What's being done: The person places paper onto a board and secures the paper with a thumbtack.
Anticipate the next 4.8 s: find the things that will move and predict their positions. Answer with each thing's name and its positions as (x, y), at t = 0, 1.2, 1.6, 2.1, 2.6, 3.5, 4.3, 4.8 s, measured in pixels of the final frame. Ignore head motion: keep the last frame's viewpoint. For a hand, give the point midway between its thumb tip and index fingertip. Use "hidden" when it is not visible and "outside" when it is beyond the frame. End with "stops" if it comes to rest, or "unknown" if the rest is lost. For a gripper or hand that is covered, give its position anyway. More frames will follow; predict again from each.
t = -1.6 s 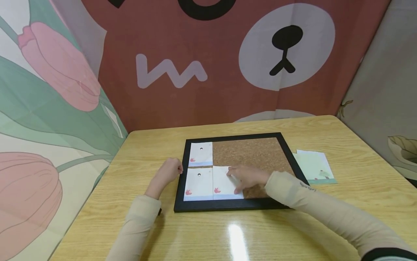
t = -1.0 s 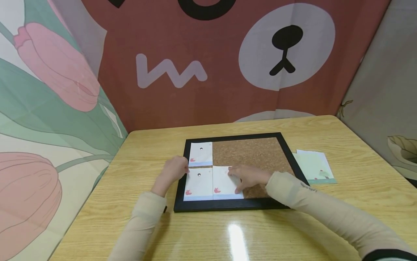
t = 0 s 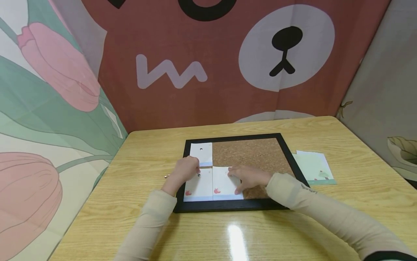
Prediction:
left hand: (200, 170) (210, 168) (213, 168) (218, 171) (222, 170) (228, 172) stops

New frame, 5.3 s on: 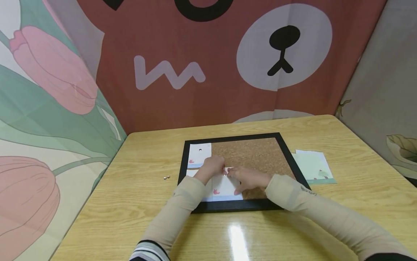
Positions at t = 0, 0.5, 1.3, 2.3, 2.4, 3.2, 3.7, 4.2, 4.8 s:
left hand: (226, 172) (225, 173) (218, 172) (218, 183) stops

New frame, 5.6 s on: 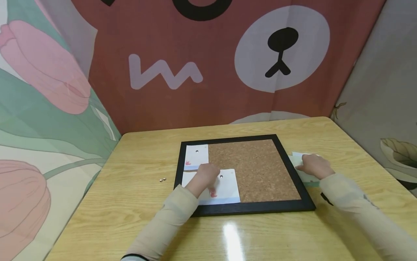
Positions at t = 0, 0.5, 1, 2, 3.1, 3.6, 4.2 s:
light green note paper: (306, 172) (306, 172) (306, 172) (307, 167) hidden hidden (295, 148)

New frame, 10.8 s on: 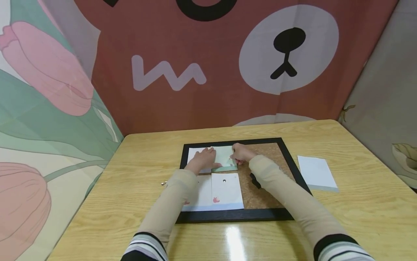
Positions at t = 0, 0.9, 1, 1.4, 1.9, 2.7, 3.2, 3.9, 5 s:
right hand: (233, 156) (228, 161) stops

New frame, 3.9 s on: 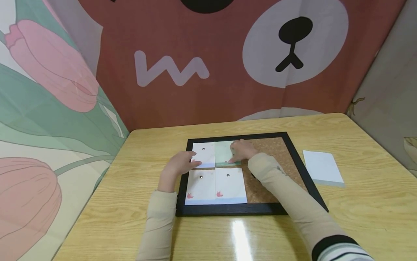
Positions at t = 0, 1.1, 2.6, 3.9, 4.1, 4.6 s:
left hand: (200, 159) (182, 168) (170, 177) (178, 169) (179, 170) (184, 167)

